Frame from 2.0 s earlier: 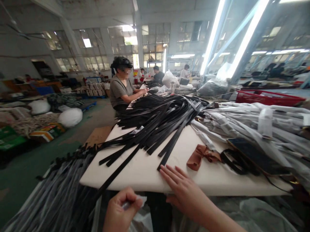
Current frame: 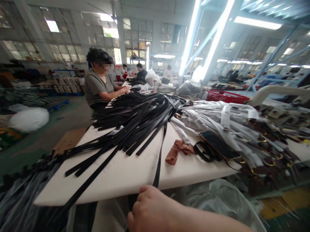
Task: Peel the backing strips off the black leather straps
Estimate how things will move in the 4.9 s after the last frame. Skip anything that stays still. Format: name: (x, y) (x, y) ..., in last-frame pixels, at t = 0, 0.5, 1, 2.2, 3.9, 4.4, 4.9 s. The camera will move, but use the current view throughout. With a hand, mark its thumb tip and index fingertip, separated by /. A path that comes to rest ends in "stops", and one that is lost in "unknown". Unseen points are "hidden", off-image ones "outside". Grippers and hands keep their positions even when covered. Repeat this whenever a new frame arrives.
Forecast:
black leather strap: (159, 161) (161, 165) (148, 167) (176, 173) hidden (217, 216) outside
translucent plastic strip: hidden hidden hidden outside hidden outside (163, 222)
right hand: (132, 228)/(140, 228) outside/(142, 228) (146, 184)/(150, 200) (152, 204)/(147, 210) unknown

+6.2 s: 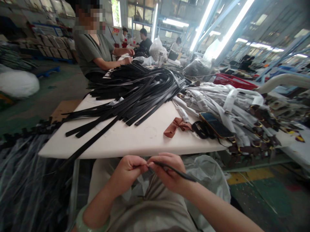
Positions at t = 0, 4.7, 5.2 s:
right hand: (152, 163)/(148, 166) (157, 130)/(158, 136) unknown

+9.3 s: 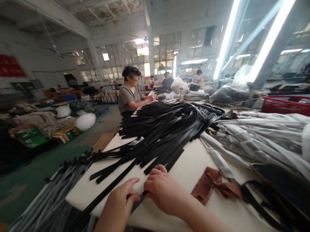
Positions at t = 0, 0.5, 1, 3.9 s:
black leather strap: (142, 197) (144, 186) (147, 173) (78, 162)
translucent plastic strip: (134, 207) (130, 199) (125, 192) (71, 167)
right hand: (146, 194)/(151, 195) (150, 176)/(154, 176) (156, 166)/(162, 171) (151, 174)/(148, 160)

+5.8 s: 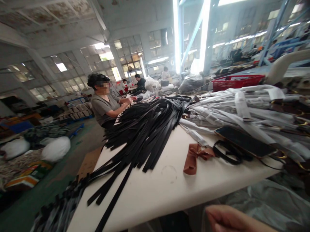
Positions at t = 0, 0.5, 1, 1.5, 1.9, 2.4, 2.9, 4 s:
black leather strap: hidden hidden hidden hidden (148, 149) (150, 146) (151, 146) (154, 146)
translucent plastic strip: hidden hidden (146, 190) (136, 155) (133, 167) (138, 162) (139, 162) (143, 159)

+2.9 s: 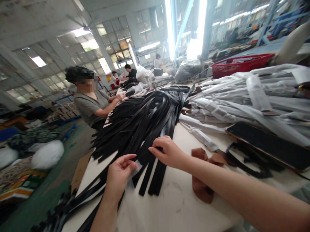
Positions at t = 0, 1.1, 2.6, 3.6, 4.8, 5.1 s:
black leather strap: (147, 161) (151, 160) (147, 166) (138, 212) (147, 188) (144, 181)
translucent plastic strip: (132, 186) (136, 182) (136, 186) hidden (138, 202) (128, 210)
left hand: (138, 163)/(135, 156) (143, 165)/(140, 157) (140, 171)/(141, 175) unknown
right hand: (150, 149)/(157, 154) (148, 160)/(154, 163) (148, 162)/(152, 165) (142, 200)/(147, 197) (143, 182)/(150, 180) (147, 173)/(152, 173)

